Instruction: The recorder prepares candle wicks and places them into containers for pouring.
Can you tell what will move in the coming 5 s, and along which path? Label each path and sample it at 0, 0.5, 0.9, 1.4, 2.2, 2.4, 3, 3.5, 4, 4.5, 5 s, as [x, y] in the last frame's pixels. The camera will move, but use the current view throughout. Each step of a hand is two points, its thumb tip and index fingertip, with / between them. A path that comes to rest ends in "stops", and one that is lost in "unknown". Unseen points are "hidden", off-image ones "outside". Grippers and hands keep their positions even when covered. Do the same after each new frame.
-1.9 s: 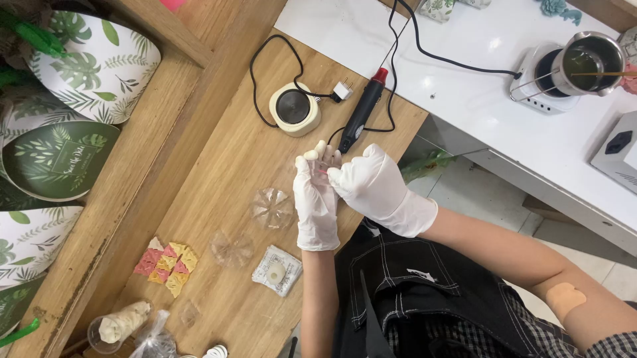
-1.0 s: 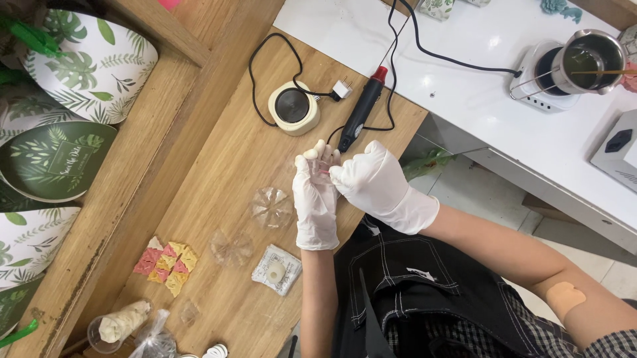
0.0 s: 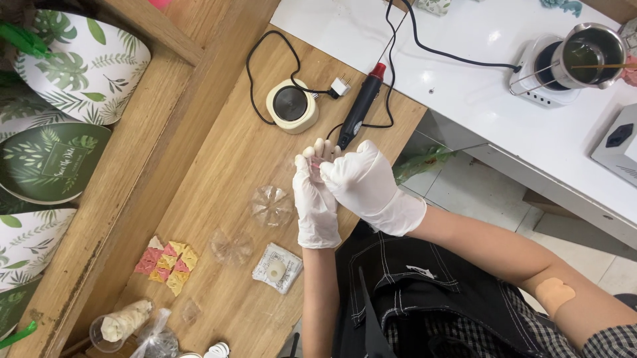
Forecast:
thin pink tool: [318, 165] [318, 167] [320, 168] [322, 167] [328, 164] [329, 164] [346, 157] [331, 164] [345, 162] [339, 160] [357, 146]
left hand: [297, 158]/[311, 153] [295, 157]/[310, 154] [297, 157]/[313, 153] [299, 158]/[314, 155] [304, 156]/[320, 151] [303, 155]/[319, 152] [296, 158]/[309, 155] [325, 211]/[299, 202] [327, 210]/[314, 212] [326, 211]/[315, 213] [284, 190]/[292, 188]
right hand: [329, 172]/[335, 178] [331, 173]/[336, 178] [328, 173]/[336, 180] [327, 168]/[339, 177] [334, 166]/[347, 174] [334, 168]/[345, 173] [347, 160]/[351, 154] [339, 165]/[331, 162] [364, 164]/[347, 157] [343, 156]/[347, 156] [363, 144]/[366, 142]

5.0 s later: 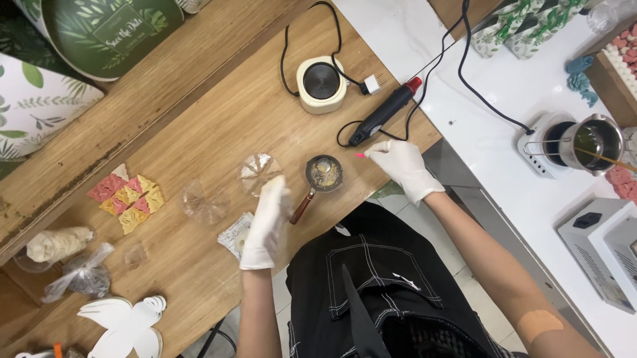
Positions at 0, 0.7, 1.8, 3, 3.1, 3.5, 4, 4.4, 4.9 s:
small clear plastic candle cup: hidden [327, 176] [322, 169] hidden hidden [282, 172] [313, 159] stops
thin pink tool: [362, 155] [336, 165] [354, 165] [356, 162] [353, 158] [329, 169] [318, 150] stops
left hand: [280, 179]/[285, 180] [322, 163]/[329, 154] [316, 156]/[324, 151] [296, 188]/[308, 199] [295, 189]/[306, 200] [266, 161]/[288, 161] [296, 148]/[311, 138] [301, 151]/[311, 137] [296, 154]/[308, 139]
right hand: [369, 155]/[370, 154] [347, 172]/[341, 163] [364, 169]/[362, 164] [368, 166]/[356, 161] [369, 160]/[354, 157] [341, 177]/[332, 166] [335, 155]/[327, 142] [327, 153]/[328, 148] [325, 154]/[322, 148]

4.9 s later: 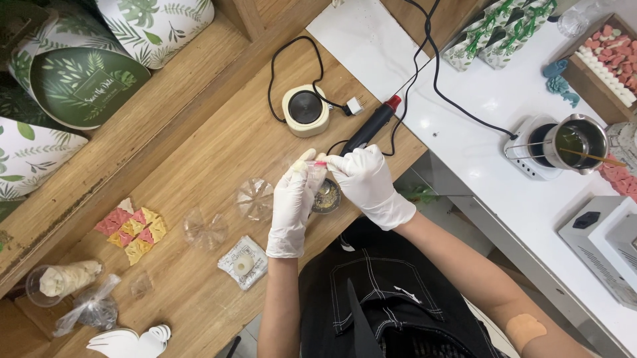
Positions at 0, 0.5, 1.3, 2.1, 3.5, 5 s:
thin pink tool: [321, 163] [318, 162] [327, 162] [323, 168] [325, 166] [336, 187]
left hand: [302, 166]/[313, 152] [299, 160]/[311, 147] [311, 158]/[320, 143] [304, 157]/[315, 141] [309, 157]/[317, 139] [318, 168]/[323, 159]
right hand: [329, 165]/[326, 160] [326, 165]/[325, 158] [338, 165]/[335, 161] [335, 170]/[331, 164] [334, 168]/[333, 165] [343, 194]/[340, 187]

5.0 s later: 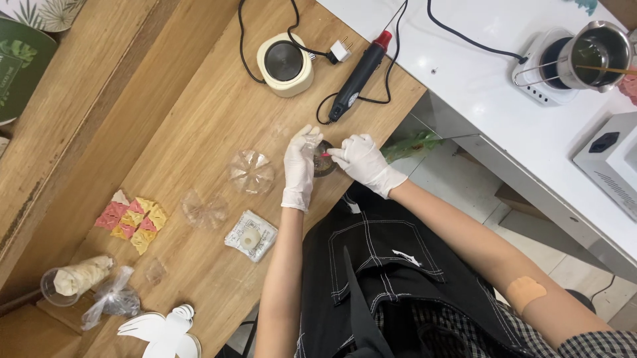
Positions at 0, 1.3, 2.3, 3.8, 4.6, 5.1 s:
small clear plastic candle cup: [311, 145] [296, 145] [310, 145] [314, 146] [309, 152] [309, 156]
thin pink tool: [326, 154] [327, 134] [312, 143] hidden [328, 154] [326, 158]
left hand: [304, 136]/[309, 125] [281, 134]/[300, 119] [300, 130]/[309, 129] [310, 130]/[318, 126] [299, 132]/[314, 133] [297, 137]/[316, 137]
right hand: [334, 160]/[330, 153] [338, 130]/[337, 128] [324, 144]/[317, 138] [330, 146]/[324, 141] [338, 157]/[336, 151] [333, 160]/[333, 157]

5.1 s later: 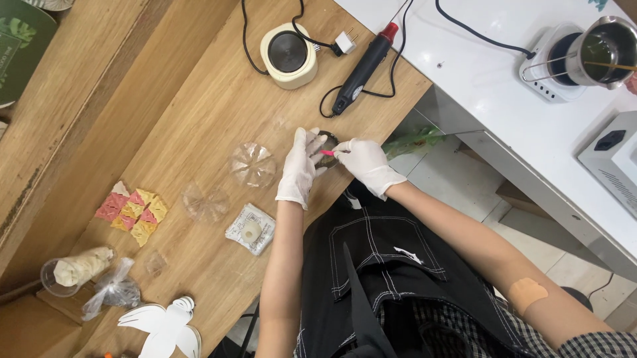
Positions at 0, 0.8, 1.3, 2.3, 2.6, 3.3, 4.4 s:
thin pink tool: [328, 152] [328, 146] [321, 146] [325, 138] [323, 138] [317, 142] [319, 143]
left hand: [299, 129]/[319, 130] [297, 133]/[316, 127] [304, 133]/[317, 133] [304, 121]/[319, 126] [310, 126]/[320, 129] [307, 124]/[315, 126] [305, 134]/[302, 132]
right hand: [336, 154]/[336, 151] [336, 149]/[336, 145] [329, 147]/[331, 141] [329, 144]/[334, 140] [329, 145]/[331, 140] [325, 144]/[329, 141] [324, 149]/[326, 146]

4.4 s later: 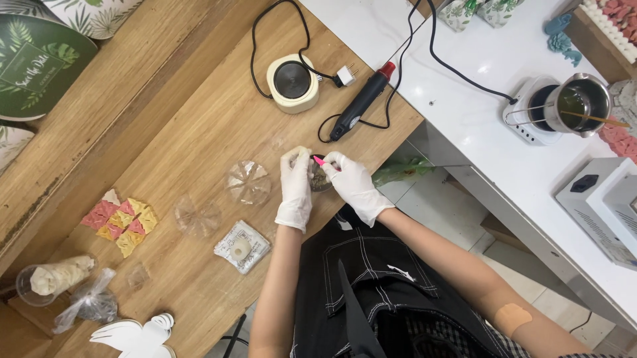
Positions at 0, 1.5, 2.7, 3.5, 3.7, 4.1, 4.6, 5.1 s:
small clear plastic candle cup: [302, 159] [307, 180] [310, 180] [313, 177] [315, 173] [313, 174] stops
thin pink tool: [318, 160] [318, 172] [319, 176] [322, 174] [325, 171] [323, 169] [325, 172] [326, 174]
left hand: [305, 151]/[303, 148] [318, 184]/[315, 169] [322, 184]/[320, 170] [327, 184]/[321, 166] [325, 182]/[318, 160] [323, 182]/[318, 162] [324, 183]/[321, 165] [315, 176]/[311, 161]
right hand: [323, 166]/[325, 163] [322, 176]/[325, 172] [324, 178]/[327, 175] [328, 179]/[328, 174] [329, 176]/[329, 172] stops

